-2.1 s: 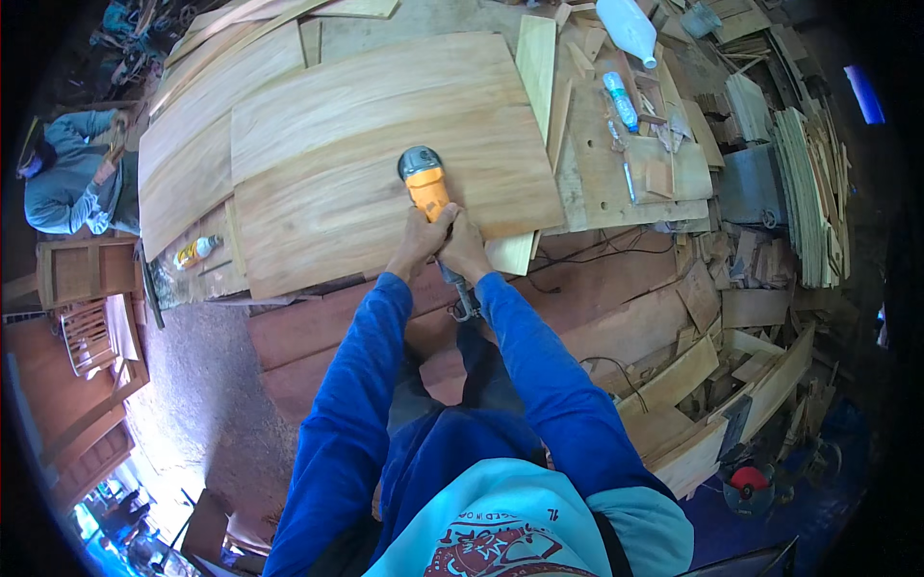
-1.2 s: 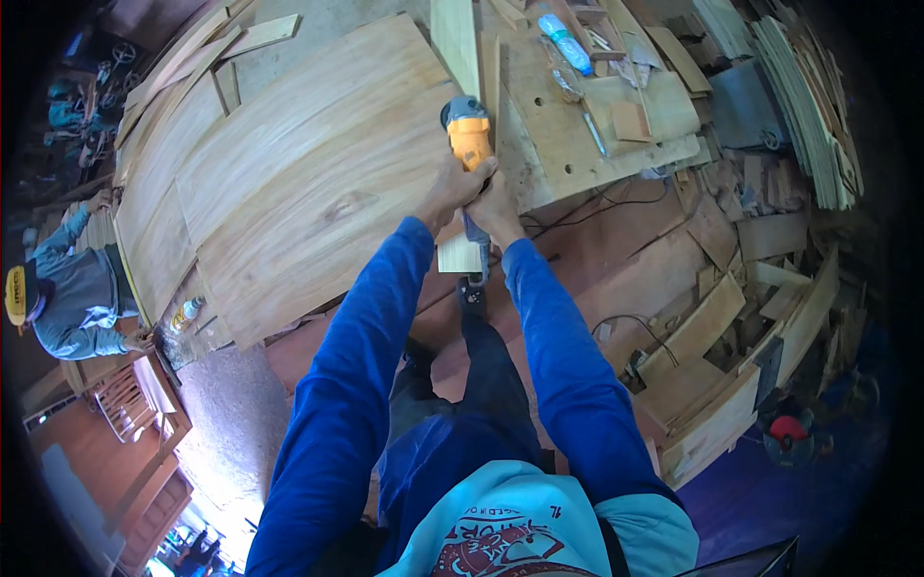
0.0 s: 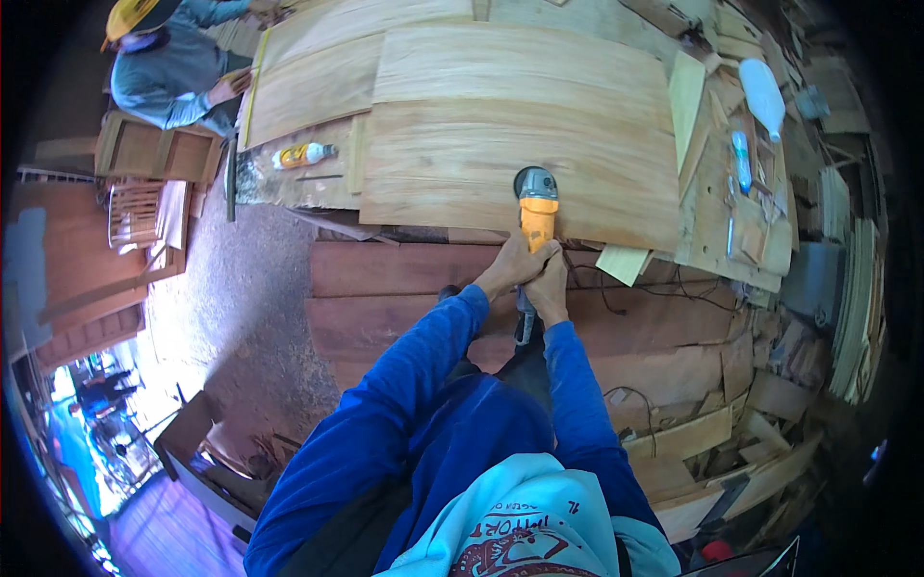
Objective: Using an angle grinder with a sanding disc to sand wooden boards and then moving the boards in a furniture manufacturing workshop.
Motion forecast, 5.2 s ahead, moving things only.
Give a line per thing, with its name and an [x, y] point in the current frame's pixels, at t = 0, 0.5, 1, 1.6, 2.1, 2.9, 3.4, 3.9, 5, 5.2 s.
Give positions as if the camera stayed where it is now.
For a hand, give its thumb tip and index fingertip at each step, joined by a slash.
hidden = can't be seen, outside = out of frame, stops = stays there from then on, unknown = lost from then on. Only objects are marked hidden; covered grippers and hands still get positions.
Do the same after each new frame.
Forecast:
orange and grey angle grinder: [537, 218] [420, 222] [388, 213] [422, 128] [472, 125] [449, 131] [458, 144] [387, 174] [623, 185] [601, 177]
left hand: [555, 245]/[539, 236] [443, 235]/[435, 234] [410, 222]/[405, 226] [442, 137]/[438, 144] [492, 139]/[484, 145] [465, 143]/[461, 148] [482, 160]/[466, 164] [408, 178]/[410, 183] [636, 210]/[606, 200] [614, 198]/[601, 199]
right hand: [522, 258]/[541, 247] [427, 261]/[442, 245] [397, 248]/[411, 231] [422, 168]/[442, 155] [464, 164]/[483, 153] [445, 171]/[464, 157] [457, 185]/[474, 174] [399, 213]/[415, 192] [605, 216]/[613, 213] [589, 212]/[601, 206]

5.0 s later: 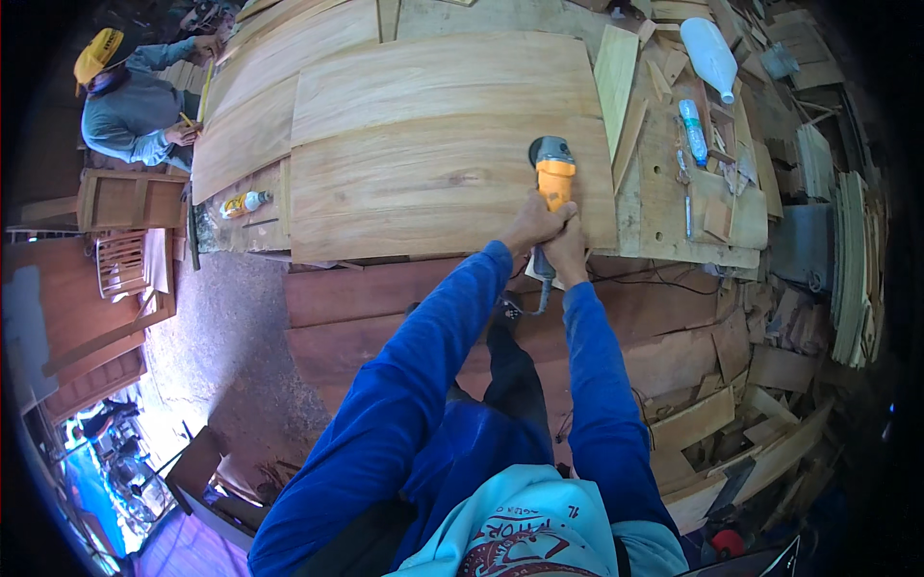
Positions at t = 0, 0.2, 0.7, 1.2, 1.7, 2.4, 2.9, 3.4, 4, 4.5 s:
orange and grey angle grinder: [554, 182] [527, 177] [372, 205] [481, 147] [596, 156] [598, 207] [457, 213] [386, 231] [486, 210] [534, 215]
left hand: [570, 206]/[541, 200] [544, 198]/[533, 201] [393, 211]/[397, 214] [503, 159]/[497, 172] [614, 177]/[599, 185] [614, 235]/[598, 238] [482, 231]/[476, 240] [406, 245]/[410, 246] [510, 233]/[503, 242] [550, 245]/[530, 243]
right hand: [534, 220]/[547, 214] [515, 218]/[531, 209] [389, 246]/[403, 221] [474, 188]/[498, 178] [575, 187]/[594, 174] [575, 241]/[590, 237] [455, 258]/[476, 240] [397, 273]/[411, 256] [480, 257]/[501, 242] [518, 257]/[535, 248]

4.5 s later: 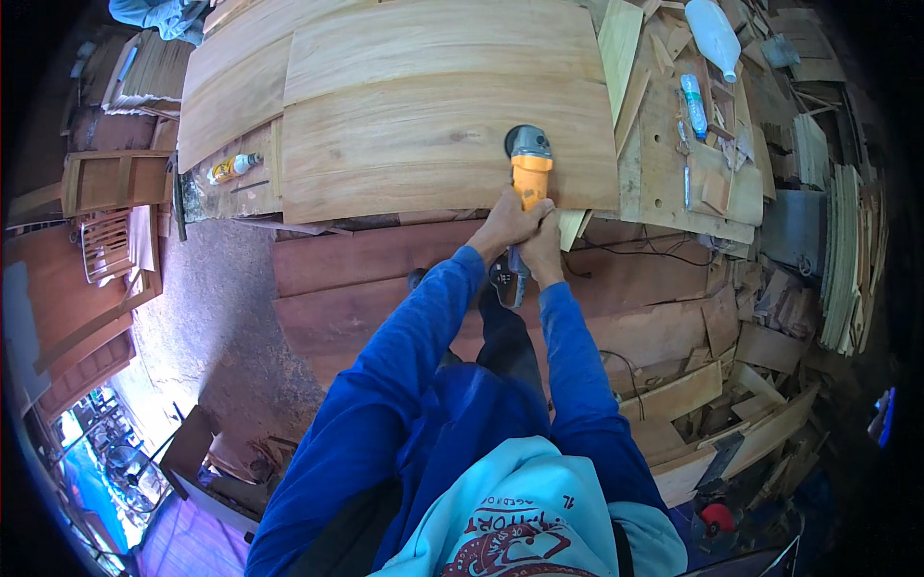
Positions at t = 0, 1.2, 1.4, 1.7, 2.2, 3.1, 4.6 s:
orange and grey angle grinder: [531, 175] [464, 199] [509, 197] [573, 205] [529, 199] [305, 226] [391, 226]
left hand: [547, 205]/[526, 203] [485, 221]/[467, 219] [527, 223]/[500, 214] [587, 233]/[551, 211] [547, 229]/[513, 217] [323, 231]/[328, 231] [416, 243]/[404, 241]
right hand: [515, 216]/[532, 207] [459, 244]/[480, 230] [497, 242]/[516, 231] [555, 245]/[567, 234] [514, 244]/[529, 230] [320, 258]/[334, 240] [401, 270]/[417, 252]

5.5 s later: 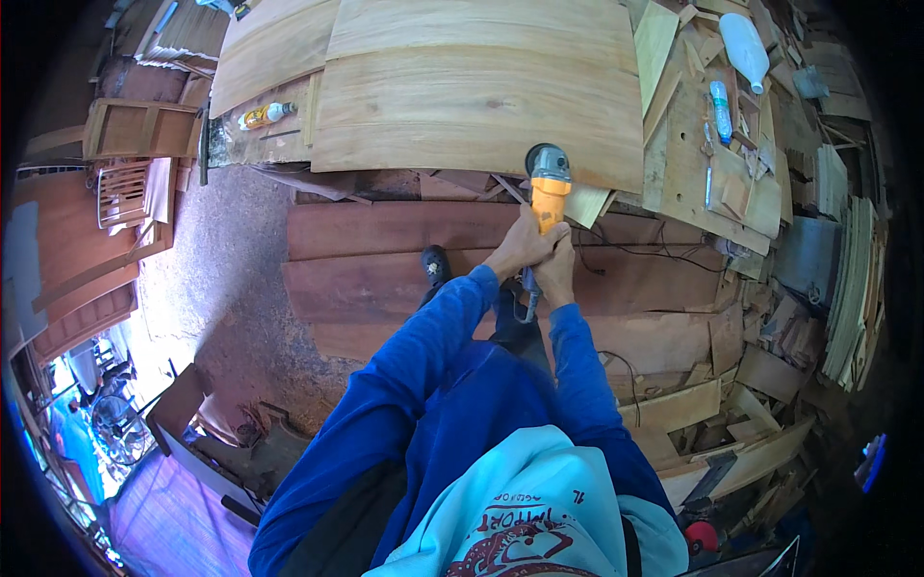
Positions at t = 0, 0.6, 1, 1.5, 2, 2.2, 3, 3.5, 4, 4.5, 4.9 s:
orange and grey angle grinder: [549, 196] [361, 177] [387, 186] [525, 199] [598, 212] [618, 217] [575, 167] [458, 164] [552, 199] [619, 221] [562, 205]
left hand: [566, 228]/[534, 214] [386, 191]/[387, 192] [407, 202]/[403, 202] [544, 225]/[523, 217] [612, 242]/[582, 229] [629, 247]/[598, 232] [592, 195]/[567, 190] [488, 181]/[482, 186] [574, 226]/[545, 217] [632, 251]/[598, 236] [582, 231]/[552, 222]
right hand: [529, 240]/[548, 229] [376, 218]/[393, 202] [394, 229]/[413, 215] [519, 246]/[537, 236] [580, 252]/[598, 245] [595, 252]/[615, 248] [565, 209]/[579, 200] [475, 213]/[486, 195] [548, 245]/[563, 236] [599, 258]/[614, 251] [557, 249]/[571, 237]

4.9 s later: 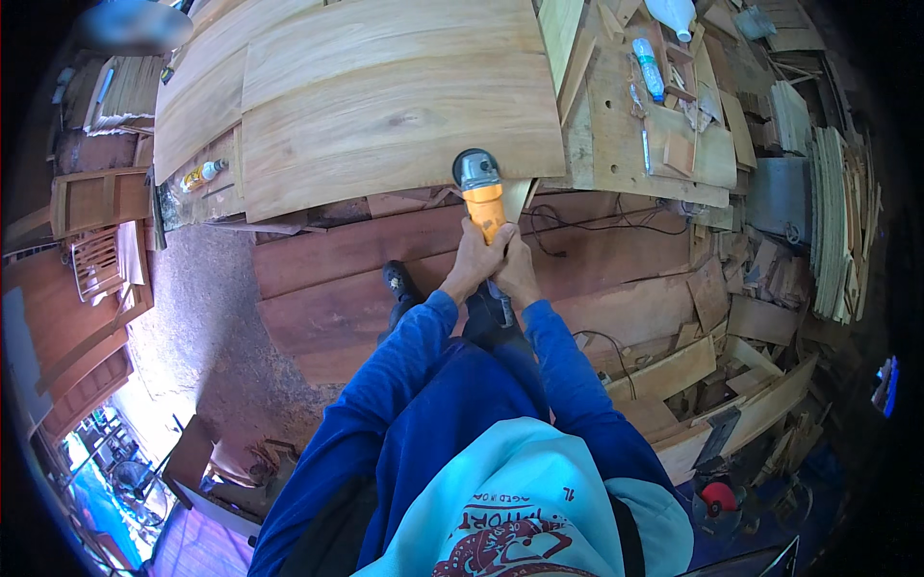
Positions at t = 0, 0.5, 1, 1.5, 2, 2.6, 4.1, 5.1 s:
orange and grey angle grinder: [485, 203] [420, 217] [500, 207] [532, 206] [451, 213] [463, 213] [488, 205] [476, 211]
left hand: [509, 226]/[481, 222] [447, 236]/[432, 235] [525, 233]/[491, 225] [553, 234]/[520, 227] [477, 234]/[459, 231] [488, 234]/[466, 231] [516, 229]/[485, 224] [503, 229]/[480, 227]
right hand: [487, 249]/[500, 234] [433, 262]/[447, 246] [497, 252]/[514, 240] [521, 251]/[538, 239] [463, 257]/[476, 242] [473, 256]/[486, 241] [490, 248]/[505, 233] [489, 254]/[500, 240]

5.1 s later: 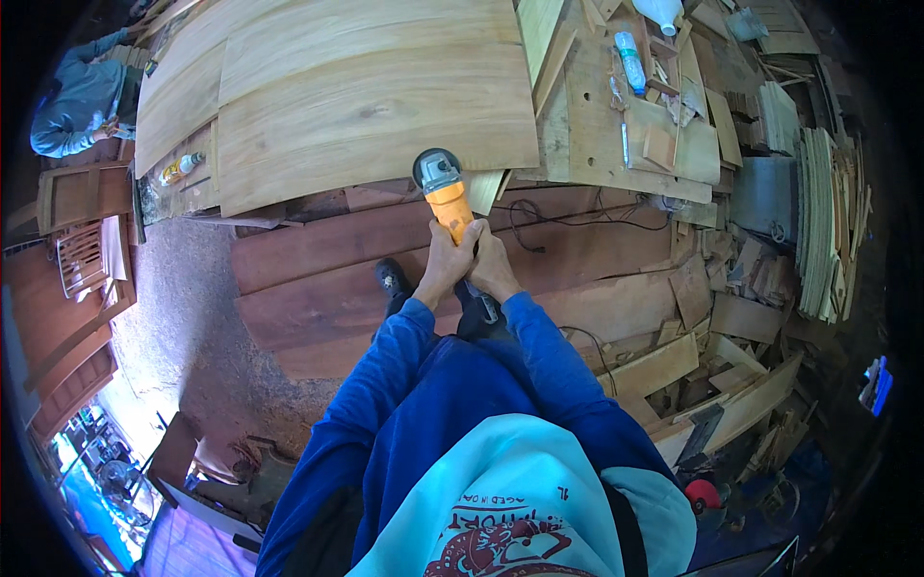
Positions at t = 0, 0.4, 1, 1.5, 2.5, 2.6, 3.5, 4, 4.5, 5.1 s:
orange and grey angle grinder: [449, 203] [496, 196] [539, 198] [496, 202] [452, 201] [478, 199] [421, 197] [512, 185] [484, 163] [525, 126]
left hand: [475, 222]/[453, 219] [523, 220]/[490, 215] [560, 225]/[526, 218] [523, 226]/[490, 222] [481, 221]/[456, 221] [504, 222]/[474, 220] [453, 215]/[432, 216] [533, 214]/[499, 206] [512, 187]/[481, 186] [551, 151]/[538, 159]
right hand: [461, 247]/[473, 233] [498, 240]/[513, 231] [530, 240]/[542, 231] [493, 247]/[511, 235] [467, 246]/[477, 230] [482, 244]/[494, 230] [439, 242]/[450, 225] [500, 232]/[518, 221] [484, 208]/[505, 194] [514, 170]/[526, 162]

